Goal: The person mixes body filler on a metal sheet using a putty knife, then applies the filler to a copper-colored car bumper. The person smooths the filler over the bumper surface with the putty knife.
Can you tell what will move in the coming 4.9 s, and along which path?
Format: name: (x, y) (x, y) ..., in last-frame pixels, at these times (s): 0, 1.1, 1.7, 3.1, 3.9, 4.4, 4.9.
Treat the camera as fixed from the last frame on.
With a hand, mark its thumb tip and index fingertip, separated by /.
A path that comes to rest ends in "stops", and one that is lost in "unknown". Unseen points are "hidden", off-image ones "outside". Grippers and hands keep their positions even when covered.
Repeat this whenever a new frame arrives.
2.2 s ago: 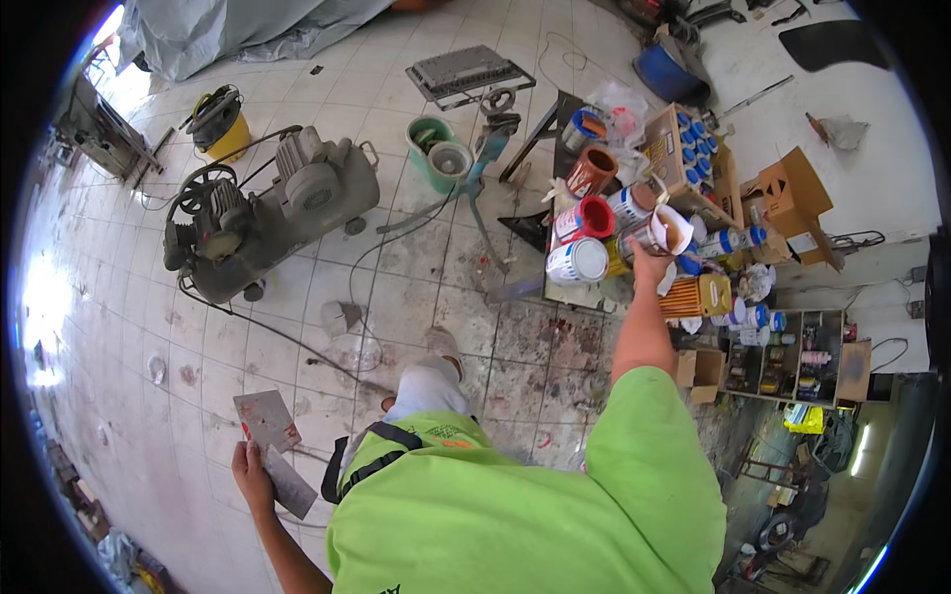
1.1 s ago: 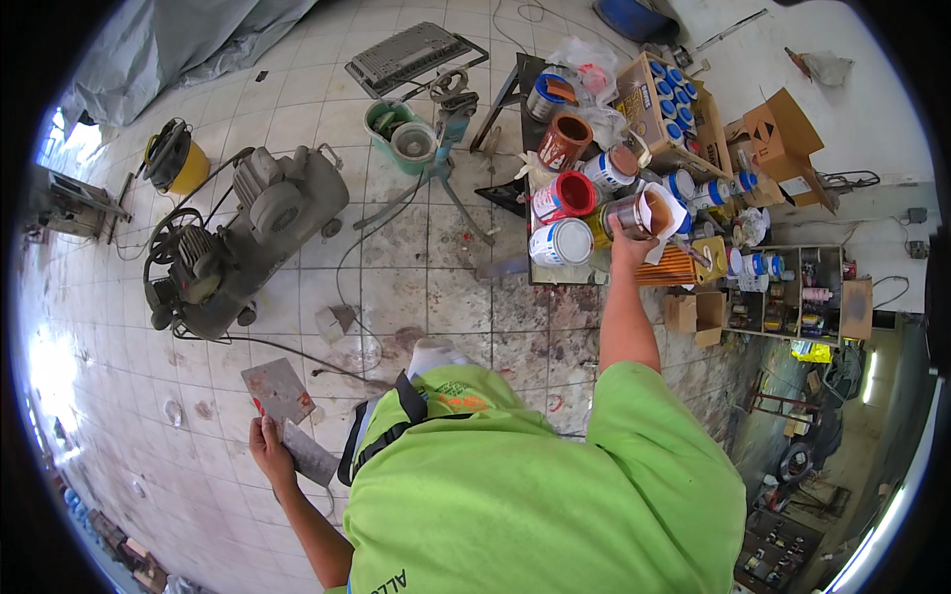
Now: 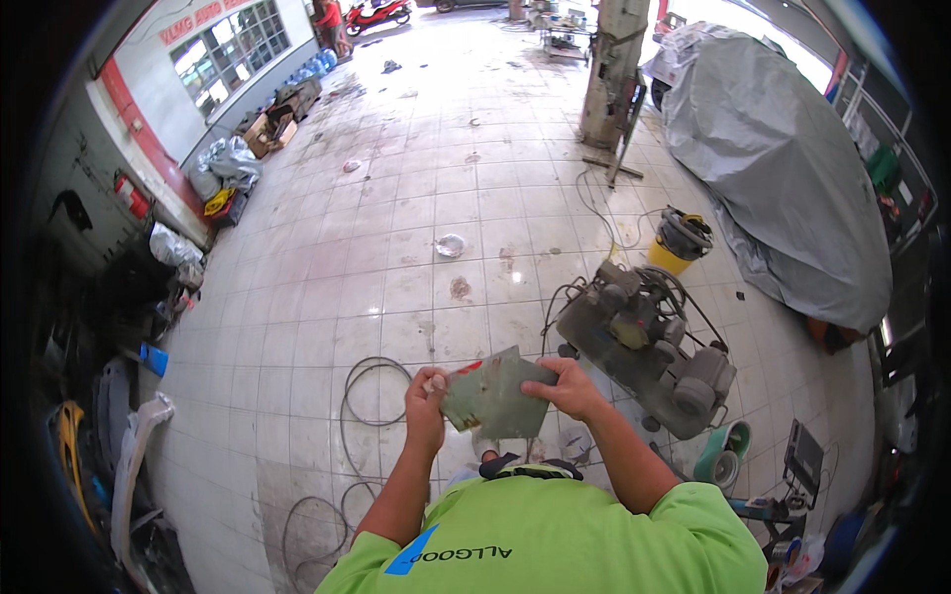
stained metal mixing sheet: (475, 395) (437, 189) (431, 133) (466, 72) (494, 43) (498, 23) (497, 22)
plain gray putty knife blade: (517, 398) (467, 178) (455, 124) (500, 80) (504, 48) (508, 25) (515, 31)
left hand: (445, 378)/(451, 375) (449, 191)/(443, 182) (440, 131)/(439, 132) (457, 68)/(461, 70) (495, 38)/(494, 41) (490, 24)/(491, 26) (492, 22)/(492, 20)
right hand: (521, 389)/(524, 381) (464, 171)/(477, 168) (452, 119)/(464, 118) (505, 78)/(502, 79) (500, 43)/(500, 47) (507, 22)/(504, 25) (514, 28)/(518, 32)

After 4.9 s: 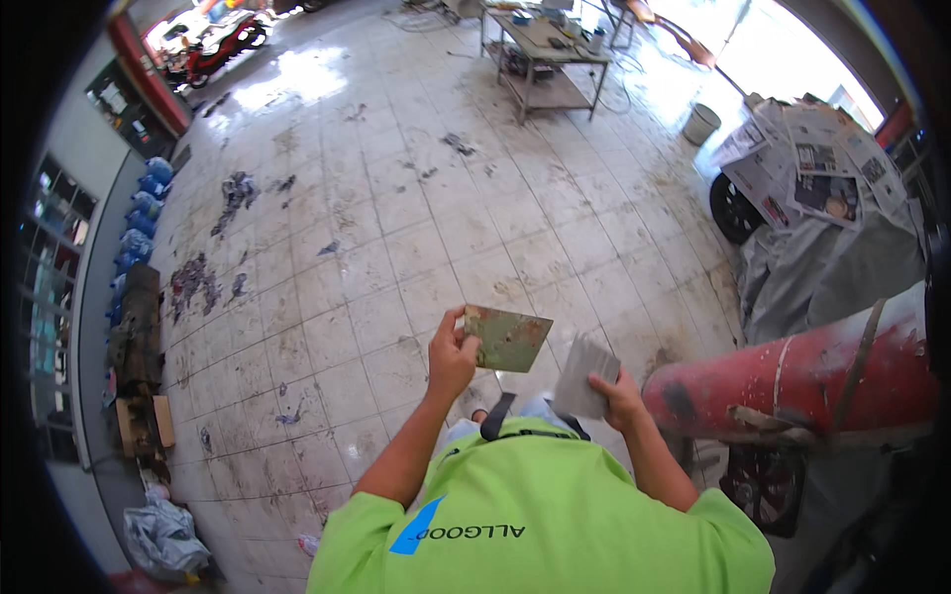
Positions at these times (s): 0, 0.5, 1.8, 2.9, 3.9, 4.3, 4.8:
stained metal mixing sheet: (505, 339) (507, 216) hidden (637, 79) (690, 65) (703, 87) (719, 87)
plain gray putty knife blade: (585, 377) (547, 213) (587, 72) (664, 88) (698, 78) (709, 103) (726, 106)
left hand: (477, 338)/(472, 311) (513, 217)/(511, 203) (574, 82)/(580, 83) (618, 67)/(616, 71) (656, 60)/(656, 62) (701, 71)/(698, 73) (717, 83)/(714, 85)
right hand: (588, 377)/(590, 359) (543, 205)/(556, 202) (590, 69)/(600, 71) (650, 72)/(650, 81) (697, 65)/(697, 76) (708, 84)/(706, 97) (725, 87)/(721, 99)

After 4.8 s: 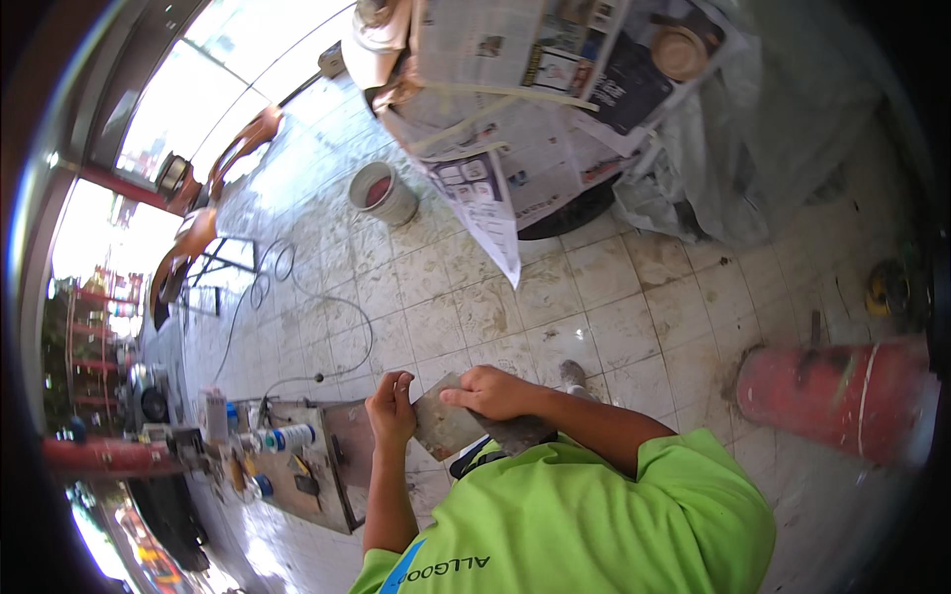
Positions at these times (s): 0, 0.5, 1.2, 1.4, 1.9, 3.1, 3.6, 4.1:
stained metal mixing sheet: (444, 419) (406, 415) (327, 406) (306, 371) (235, 391) (359, 588) outside (289, 557)
plain gray putty knife blade: (520, 432) (447, 417) (339, 358) (323, 341) (283, 356) (342, 562) (305, 579) hidden
left hand: (404, 374)/(410, 377) (419, 439)/(378, 394) (346, 420)/(316, 394) (321, 385)/(294, 361) (245, 394)/(223, 386) outside/(351, 592) outside (285, 571)/(267, 564)
right hand: (441, 398)/(473, 405) (389, 391)/(410, 405) (320, 353)/(329, 368) (307, 343)/(315, 355) (264, 371)/(273, 381) (346, 593)/(352, 581) outside/(308, 593) (280, 538)/(292, 544)

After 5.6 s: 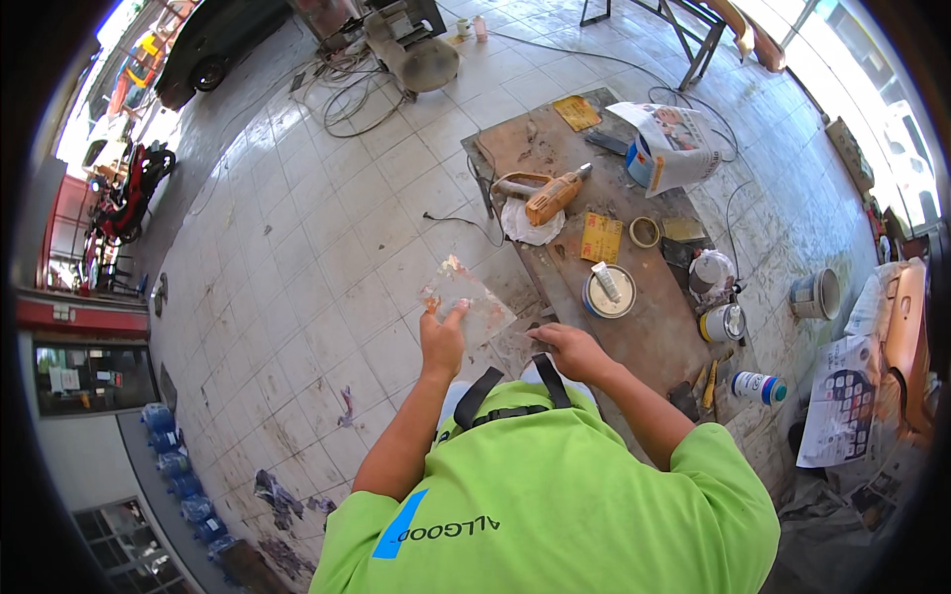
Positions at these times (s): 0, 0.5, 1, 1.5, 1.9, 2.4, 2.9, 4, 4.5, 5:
stained metal mixing sheet: (467, 301) (480, 262) (489, 244) (494, 268) (562, 267) (627, 255) (622, 257) (605, 271) (639, 274) (643, 280)
plain gray putty knife blade: (541, 343) (583, 332) (589, 328) (599, 328) (608, 339) (626, 342) (601, 333) (604, 338) (630, 355) (622, 368)
blue body filler can: (608, 293) (608, 293) (608, 293) (607, 288) (606, 288) (627, 295) (615, 293) (618, 298) (628, 313) (629, 321)
round metal can lid: (611, 291) (611, 291) (611, 291) (617, 285) (618, 285) (639, 291) (620, 287) (623, 289) (636, 314) (636, 329)
small white hardener tube: (606, 282) (606, 282) (606, 282) (611, 277) (612, 282) (636, 288) (616, 284) (617, 287) hidden hidden
left hand: (458, 300)/(457, 293) (472, 254)/(476, 257) (483, 237)/(483, 238) (487, 262)/(488, 262) (562, 268)/(572, 283) (629, 258)/(631, 273) (622, 262)/(625, 269) (612, 278)/(609, 291) (641, 285)/(634, 296) (643, 290)/(639, 295)
right hand: (552, 350)/(526, 331) (595, 307)/(599, 297) (582, 300)/(628, 276) (591, 301)/(631, 273) (595, 309)/(632, 277) (614, 305)/(659, 288) (599, 308)/(639, 281) (606, 295)/(646, 296) (628, 311)/(655, 319) (630, 328)/(647, 328)

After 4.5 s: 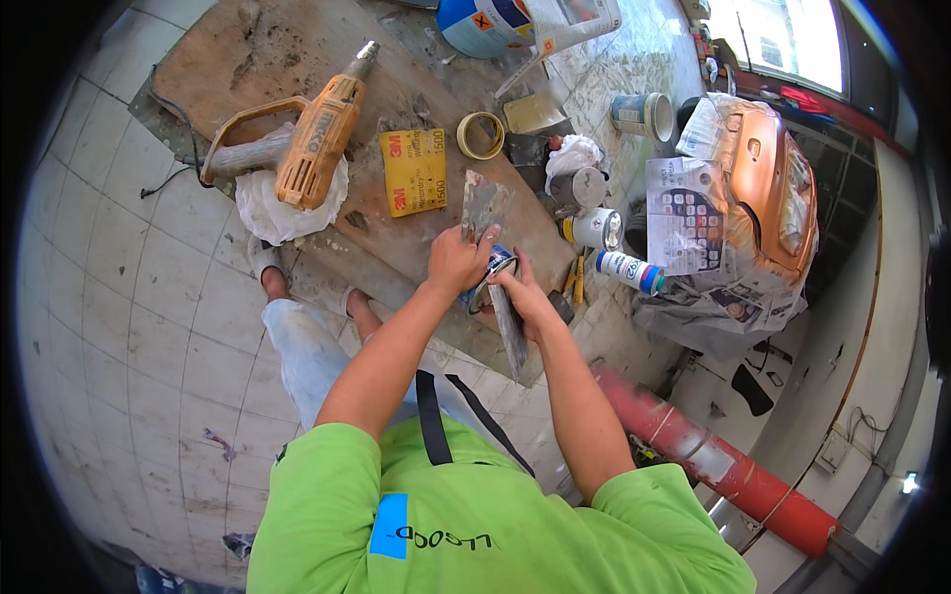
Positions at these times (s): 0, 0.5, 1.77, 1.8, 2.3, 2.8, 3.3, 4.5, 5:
stained metal mixing sheet: (484, 205) (495, 217) (487, 221) (487, 219) (455, 186) (405, 177) (321, 274) (357, 233) (261, 252)
plain gray putty knife blade: (508, 328) (499, 339) (498, 357) (497, 356) (526, 360) (553, 345) (512, 322) (435, 340) (483, 272)
round metal can lid: (501, 275) (504, 290) (494, 300) (493, 300) (501, 305) (546, 288) (513, 275) (526, 270) (526, 270)
left hand: (497, 230)/(483, 237) (502, 238)/(491, 237) (495, 246)/(490, 243) (496, 245)/(490, 243) (468, 208)/(453, 214) (421, 198)/(414, 184) (328, 291)/(323, 276) (323, 229)/(354, 225) (254, 263)/(259, 282)
right hand: (490, 278)/(514, 252) (494, 289)/(505, 263) (488, 301)/(507, 271) (488, 301)/(507, 271) (511, 315)/(516, 264) (535, 293)/(566, 256) (494, 283)/(517, 232) (439, 385)/(435, 365) (488, 295)/(494, 268)

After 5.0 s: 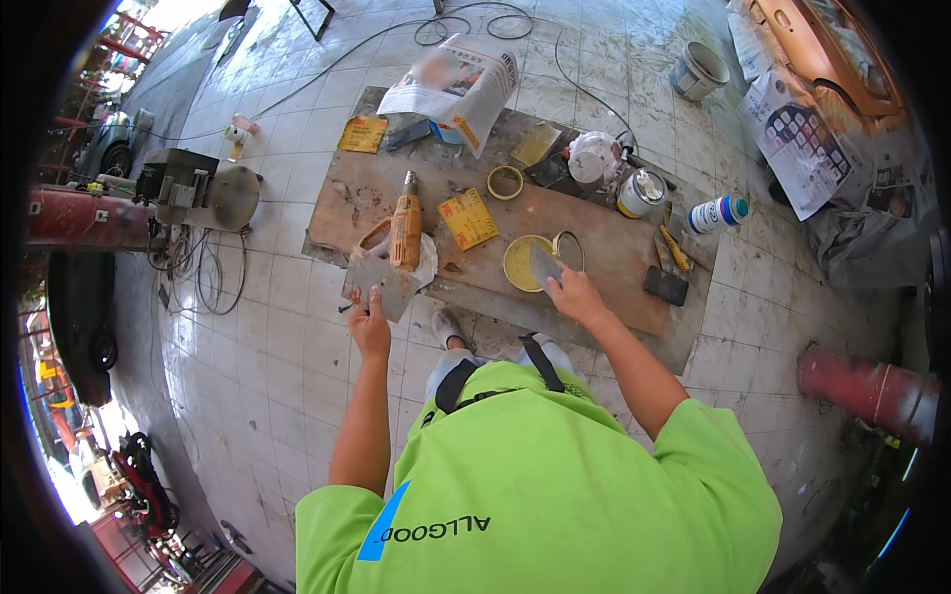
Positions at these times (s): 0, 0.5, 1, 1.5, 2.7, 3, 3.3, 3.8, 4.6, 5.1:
stained metal mixing sheet: (380, 285) (405, 314) (482, 277) (476, 261) (453, 303) (452, 291) (481, 287) (487, 291) (494, 298) (497, 299)
plain gray putty knife blade: (544, 267) (548, 271) (554, 284) (517, 292) (472, 277) (435, 245) (474, 234) (479, 234) (487, 242) (489, 244)
small white hardener tube: (572, 294) (572, 294) (572, 294) (572, 294) (586, 304) (591, 287) (528, 281) (516, 282) (520, 292) (521, 292)
left hand: (375, 289)/(386, 302) (399, 317)/(404, 322) (469, 277)/(472, 266) (474, 271)/(469, 251) (428, 309)/(441, 295) (440, 291)/(449, 279) (476, 283)/(486, 277) (484, 285)/(492, 280) (492, 294)/(497, 287) (495, 295)/(501, 286)
right hand: (550, 281)/(557, 262) (551, 273)/(564, 271) (567, 308)/(566, 278) (539, 342)/(511, 304) (583, 293)/(583, 299) (583, 278)/(584, 269) (542, 283)/(534, 264) (546, 282)/(534, 269) (554, 289)/(542, 280) (556, 291)/(544, 279)

